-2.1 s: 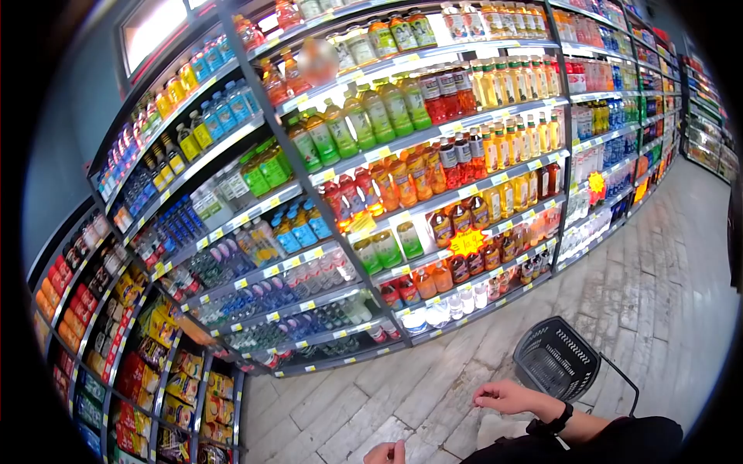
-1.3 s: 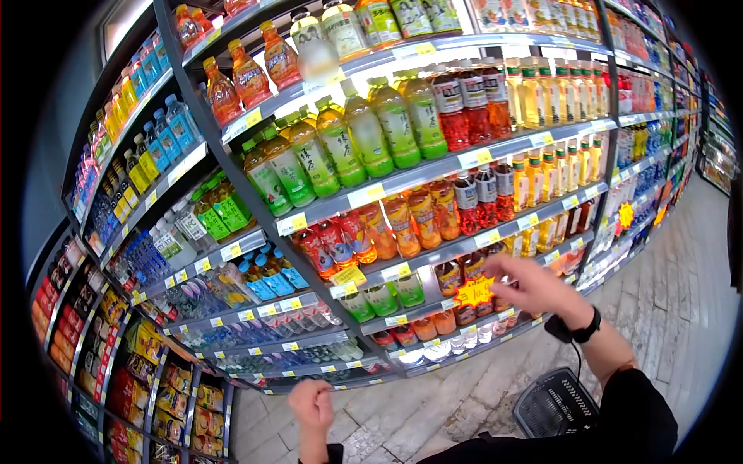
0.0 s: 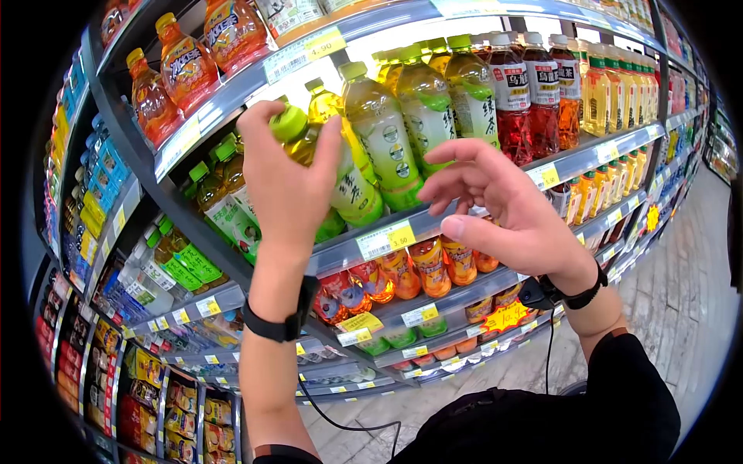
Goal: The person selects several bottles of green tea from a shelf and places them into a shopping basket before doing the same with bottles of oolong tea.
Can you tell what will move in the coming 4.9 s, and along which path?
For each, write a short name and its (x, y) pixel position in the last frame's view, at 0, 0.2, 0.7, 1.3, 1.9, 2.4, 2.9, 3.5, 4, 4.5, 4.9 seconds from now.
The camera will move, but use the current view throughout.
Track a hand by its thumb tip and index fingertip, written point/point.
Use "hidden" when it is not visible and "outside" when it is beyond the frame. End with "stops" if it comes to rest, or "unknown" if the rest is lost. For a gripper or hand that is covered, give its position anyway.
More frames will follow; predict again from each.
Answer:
green tea bottle: (332, 169) (326, 200) (433, 258) (526, 254) (555, 253) (561, 268) (563, 307) (623, 369) (647, 393) (592, 422) (575, 426)
green tea bottle: (382, 137) (382, 137) (382, 137) (355, 159) (505, 219) (526, 215) (501, 281) (611, 342) (647, 383) (589, 417) (570, 419)
green tea bottle: (427, 114) (427, 114) (427, 114) (427, 114) (424, 119) (440, 148) (396, 293) (571, 320) (639, 381) (588, 411) (566, 412)
left hand: (332, 122)/(291, 108) (309, 164)/(262, 156) (374, 170)/(348, 138) (439, 191)/(396, 159) (445, 141)/(406, 137) (461, 175)/(428, 137) (405, 336)/(429, 291) (562, 348)/(568, 305) (635, 389)/(637, 376) (584, 418)/(582, 412) (561, 420)/(556, 410)
right hand: (446, 230)/(435, 160) (429, 251)/(423, 174) (452, 318)/(427, 242) (529, 307)/(489, 206) (589, 280)/(521, 239) (563, 328)/(526, 252) (591, 348)/(523, 301) (639, 381)/(614, 344) (655, 385)/(646, 383) (597, 414)/(590, 420) (569, 418)/(569, 427)

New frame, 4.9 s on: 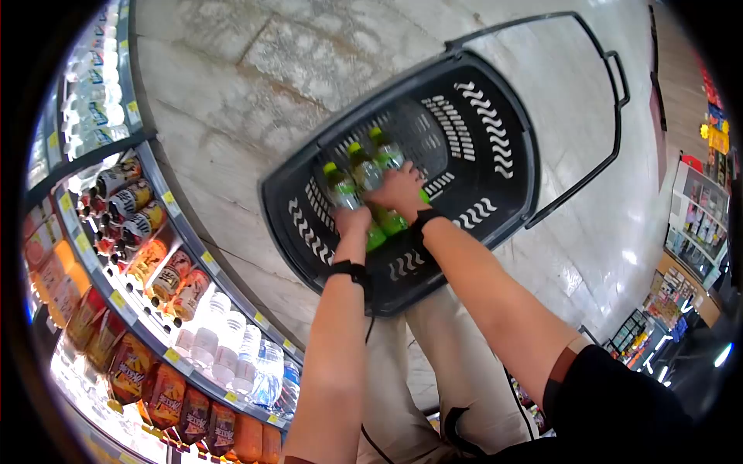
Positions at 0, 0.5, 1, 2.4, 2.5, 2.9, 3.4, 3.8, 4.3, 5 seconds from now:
green tea bottle: (392, 165) (389, 160) outside hidden hidden hidden hidden hidden hidden hidden
green tea bottle: (370, 181) (357, 176) outside hidden hidden hidden hidden hidden hidden hidden
green tea bottle: (349, 202) (334, 193) outside hidden hidden hidden hidden hidden hidden hidden
left hand: (366, 203)/(338, 207) (374, 204)/(359, 202) outside unknown
right hand: (366, 197)/(390, 180) (371, 201)/(380, 189) outside unknown

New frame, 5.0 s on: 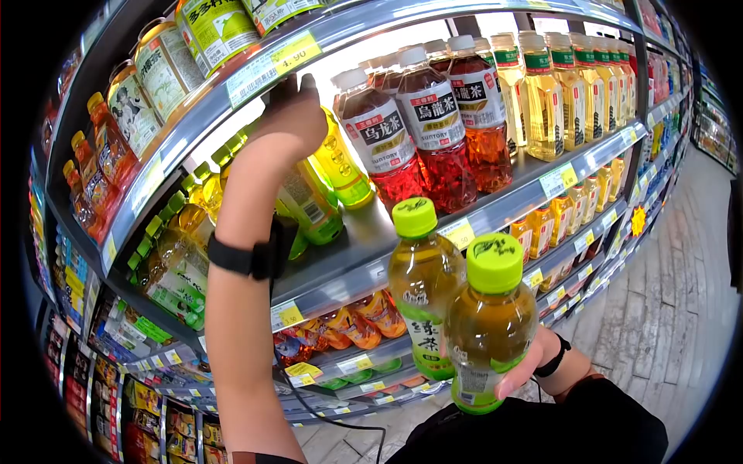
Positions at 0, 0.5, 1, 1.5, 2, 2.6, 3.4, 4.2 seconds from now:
green tea bottle: (490, 327) (487, 347) (492, 366) (493, 364) (447, 378) (544, 416) (630, 436) (567, 439)
green tea bottle: (425, 292) (424, 300) (428, 311) (440, 299) (411, 316) hidden hidden (555, 434)
green tea bottle: (339, 160) (337, 161) (351, 192) (263, 284) (367, 406) (505, 398) (602, 423) (542, 429)
left hand: (316, 98)/(300, 75) (320, 105)/(303, 90) (347, 158)/(317, 123) (175, 246)/(176, 242) (328, 274)/(344, 271) (515, 332)/(509, 306) (622, 421)/(621, 417) (552, 432)/(547, 427)
right hand: (496, 404)/(434, 319) (493, 419)/(435, 308) (490, 437)/(440, 325) (478, 430)/(446, 341) (454, 414)/(420, 355) (563, 411)/(526, 385) (631, 433)/(624, 430) (552, 437)/(562, 438)

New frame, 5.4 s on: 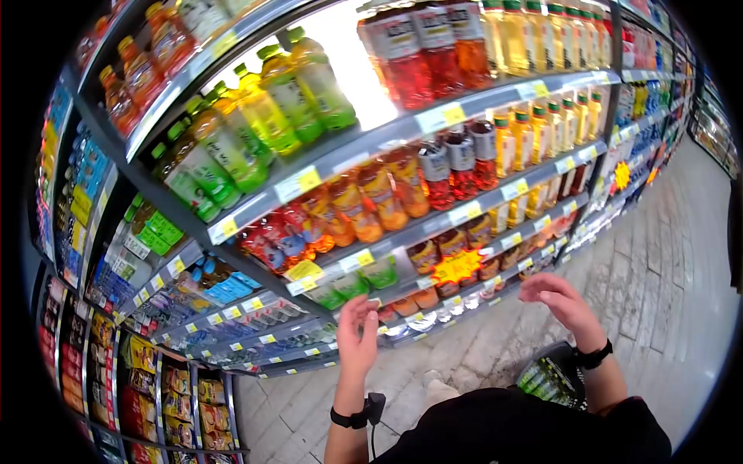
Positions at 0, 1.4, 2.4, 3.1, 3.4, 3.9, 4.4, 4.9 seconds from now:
green tea bottle: (229, 145) (259, 112) (332, 168) (347, 165) (354, 162) (368, 159) (369, 163) (374, 166)
left hand: (375, 314)/(365, 299) (256, 152)/(209, 140) (228, 166)/(194, 173) (226, 167)/(191, 172) (225, 169)/(190, 172) (232, 111)/(213, 90) (237, 113)/(214, 84) (226, 122)/(209, 99)
right hand: (542, 295)/(527, 285) (234, 177)/(244, 127) (317, 186)/(319, 172) (337, 193)/(337, 169) (347, 188)/(346, 169) (362, 192)/(356, 167) (366, 193)/(356, 169) (372, 200)/(363, 177)

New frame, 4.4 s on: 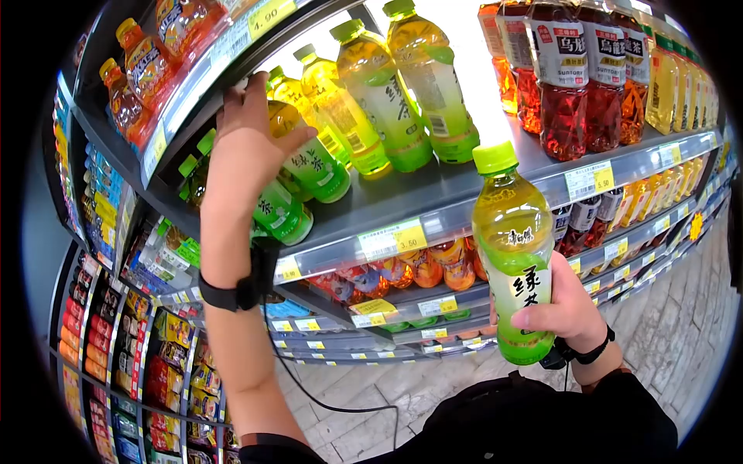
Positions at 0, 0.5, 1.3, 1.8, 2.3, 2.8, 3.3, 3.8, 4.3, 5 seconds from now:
green tea bottle: (514, 255) (526, 263) (549, 253) (572, 258) (610, 350) (587, 326) (589, 334) (575, 383) (634, 429) (596, 439)
green tea bottle: (432, 84) (432, 84) (436, 87) (453, 78) (526, 266) (526, 263) (538, 261) (554, 317) (659, 355) (586, 427)
green tea bottle: (383, 97) (383, 97) (383, 97) (383, 97) (383, 97) (391, 102) (395, 95) (472, 361) (628, 399) (587, 427)
left hand: (302, 124)/(263, 76) (285, 134)/(256, 97) (442, 53)/(379, 0) (496, 72)/outside (566, 351)/(521, 101) (398, 52)/(335, 17) (440, 108)/(365, 60) (476, 431)/(478, 291) (662, 385)/(663, 360) (592, 425)/(588, 423)
right hand: (514, 321)/(493, 258) (518, 331)/(500, 270) (533, 318)/(526, 257) (549, 331)/(544, 252) (588, 434)/(557, 340) (578, 419)/(538, 327) (570, 420)/(546, 322) (548, 455)/(550, 358) (637, 447)/(636, 407) (593, 437)/(583, 440)

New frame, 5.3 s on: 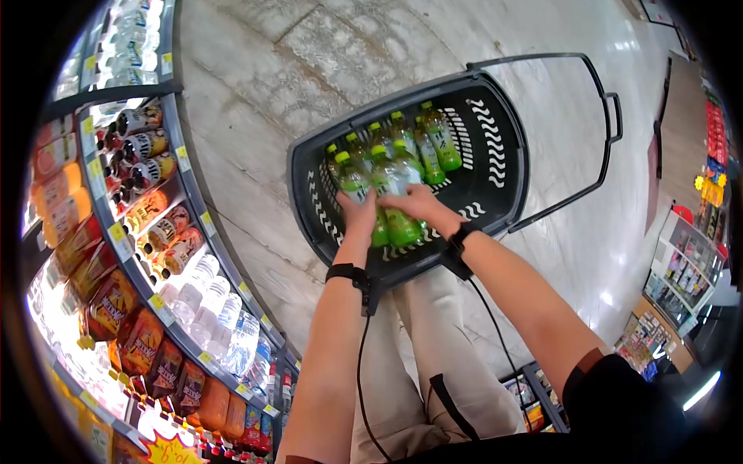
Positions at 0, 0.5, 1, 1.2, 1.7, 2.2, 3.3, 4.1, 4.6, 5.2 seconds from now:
left hand: (372, 190)/(346, 186) (336, 326)/(309, 299) unknown
right hand: (381, 202)/(398, 200) (394, 306)/(401, 295) unknown

